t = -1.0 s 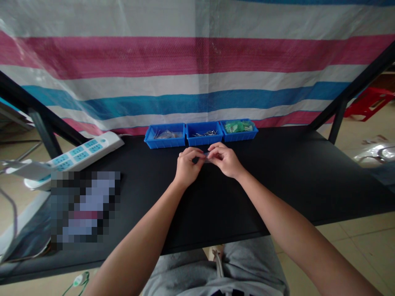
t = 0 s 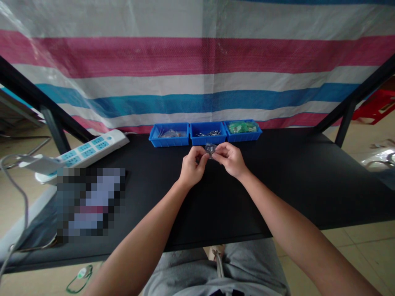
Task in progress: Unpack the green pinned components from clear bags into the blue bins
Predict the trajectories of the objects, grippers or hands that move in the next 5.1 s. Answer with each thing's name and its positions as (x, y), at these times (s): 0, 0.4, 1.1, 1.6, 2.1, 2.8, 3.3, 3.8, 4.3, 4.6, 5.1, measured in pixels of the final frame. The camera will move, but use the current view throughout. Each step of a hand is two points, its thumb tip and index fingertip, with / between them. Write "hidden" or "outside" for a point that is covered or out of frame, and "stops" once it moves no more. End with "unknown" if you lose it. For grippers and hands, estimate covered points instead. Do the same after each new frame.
blue plastic bin: (170, 136) (170, 136) (170, 136) (170, 136) (170, 136) (170, 136) (168, 136) (169, 144) (172, 158) (180, 168) (215, 162)
small clear bag of parts: (210, 150) (184, 130) hidden hidden hidden hidden hidden hidden hidden hidden hidden
bunch of clear bags of metal parts: (172, 134) (172, 134) (172, 134) (172, 134) (172, 134) (172, 134) (170, 134) (168, 142) (172, 158) (180, 168) (214, 162)
left hand: (208, 155)/(205, 154) (187, 144)/(187, 134) (184, 151)/(183, 154) (178, 153)/(177, 159) (177, 153)/(175, 159) (175, 152)/(164, 134) (181, 146)/(175, 137) (153, 143)/(144, 139) (155, 156)/(150, 156) (165, 160)/(157, 163) (197, 163)/(193, 154)
right hand: (210, 155)/(216, 152) (208, 159)/(209, 153) (228, 150)/(228, 153) (251, 150)/(258, 147) (253, 151)/(259, 147) (253, 157)/(257, 152) (254, 157)/(257, 152) (256, 158)/(258, 153) (248, 152)/(254, 150) (248, 148)/(248, 149) (234, 157)/(236, 155)

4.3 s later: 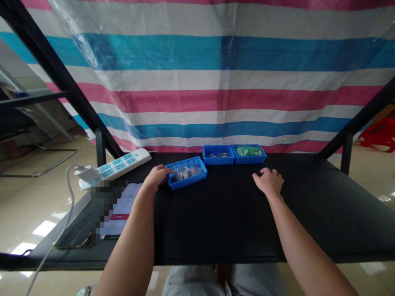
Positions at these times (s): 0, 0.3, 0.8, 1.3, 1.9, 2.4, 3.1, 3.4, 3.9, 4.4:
blue plastic bin: (186, 173) (194, 183) (225, 179) (225, 171) (230, 171) (223, 165) (182, 162) (182, 164) (184, 162) (186, 154)
bunch of clear bags of metal parts: (186, 173) (195, 183) (227, 179) (227, 179) (229, 188) stops
left hand: (173, 171)/(168, 171) (182, 175)/(175, 177) (209, 179)/(206, 171) (207, 180)/(203, 176) (205, 176)/(207, 177) (207, 170)/(206, 161) (166, 166)/(165, 161) (167, 163)/(164, 159) (205, 171)/(195, 162) (204, 163)/(196, 152)
right hand: (255, 173)/(261, 171) (255, 168)/(255, 169) (242, 176)/(243, 174) (242, 177)/(245, 175) (245, 179)/(252, 178) (243, 171)/(242, 163) (244, 173)/(243, 168) (242, 173)/(241, 168) stops

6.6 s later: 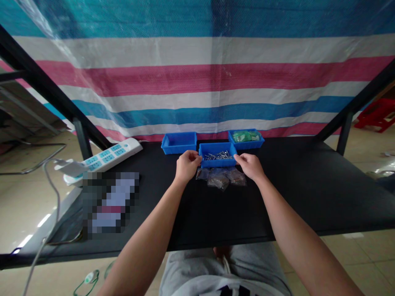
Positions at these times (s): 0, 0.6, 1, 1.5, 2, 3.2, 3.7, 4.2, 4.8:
blue plastic bin: (217, 155) (219, 154) (222, 156) (222, 160) (223, 160) (218, 143) (217, 143) stops
bunch of silver metal pins: (217, 155) (219, 156) (222, 159) (222, 172) (221, 181) stops
left hand: (202, 156)/(198, 156) (206, 163)/(199, 160) (205, 170)/(198, 165) (204, 180)/(203, 175) unknown
right hand: (235, 156)/(237, 164) (235, 160)/(238, 159) (236, 168)/(239, 161) (236, 176)/(234, 167) (236, 172)/(238, 165) (232, 162)/(234, 144) (230, 162)/(232, 142) (230, 159)/(230, 149) (226, 164)/(228, 148)

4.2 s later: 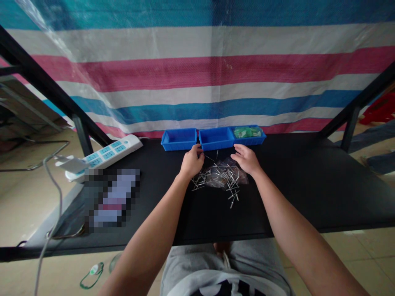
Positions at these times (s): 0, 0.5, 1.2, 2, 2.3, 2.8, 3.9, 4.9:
bunch of clear bags of metal parts: (220, 176) (220, 176) (220, 176) (220, 176) (221, 177) (219, 173) (219, 184) (219, 184)
left hand: (202, 154)/(203, 145) (204, 153)/(203, 145) (182, 148)/(172, 137) (212, 166)/(207, 155) (217, 173)/(213, 155) (225, 189)/(222, 161) (198, 152)/(200, 152) (195, 153)/(197, 154)
right hand: (230, 155)/(231, 145) (227, 160)/(228, 144) (225, 157)/(228, 143) (242, 198)/(245, 167) (224, 184)/(227, 155) (224, 164)/(221, 154) (245, 151)/(244, 147) (262, 144)/(266, 144)

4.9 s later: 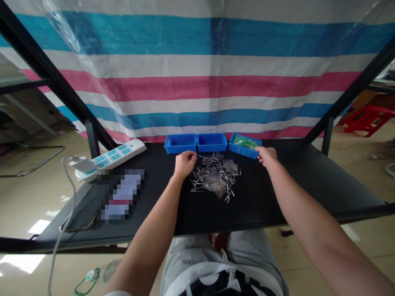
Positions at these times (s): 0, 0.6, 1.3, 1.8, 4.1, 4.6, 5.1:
blue plastic bin: (245, 146) (240, 136) (214, 152) (216, 153) hidden (245, 141) (240, 140)
bunch of bagged green components: (246, 143) (239, 135) (214, 152) (215, 165) (212, 182) stops
left hand: (195, 155)/(197, 156) (201, 150)/(202, 150) (198, 157)/(194, 154) (198, 166)/(194, 162) (183, 153)/(179, 145) (173, 150)/(160, 146) (174, 150)/(164, 145)
right hand: (254, 148)/(258, 147) (255, 143)/(261, 143) (231, 161)/(234, 156) (229, 166)/(235, 161) unknown

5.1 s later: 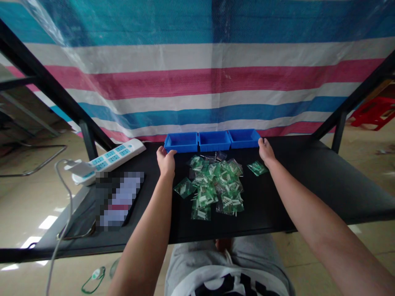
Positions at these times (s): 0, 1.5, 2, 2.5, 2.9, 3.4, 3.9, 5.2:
bunch of bagged green components: (215, 183) (220, 170) (221, 172) (220, 175) (222, 171) (225, 173) (222, 173) (220, 165)
left hand: (175, 150)/(164, 144) (219, 183)/(215, 161) (216, 191)/(212, 163) (220, 195)/(215, 159) (215, 175)/(212, 166) (224, 187)/(219, 162) (221, 218)/(210, 172) (200, 155)/(199, 161)
right hand: (259, 138)/(261, 138) (228, 175)/(227, 153) (235, 171)/(236, 153) (224, 190)/(224, 157) (229, 172)/(231, 160) (232, 167)/(232, 154) (233, 222)/(232, 177) (244, 150)/(245, 153)

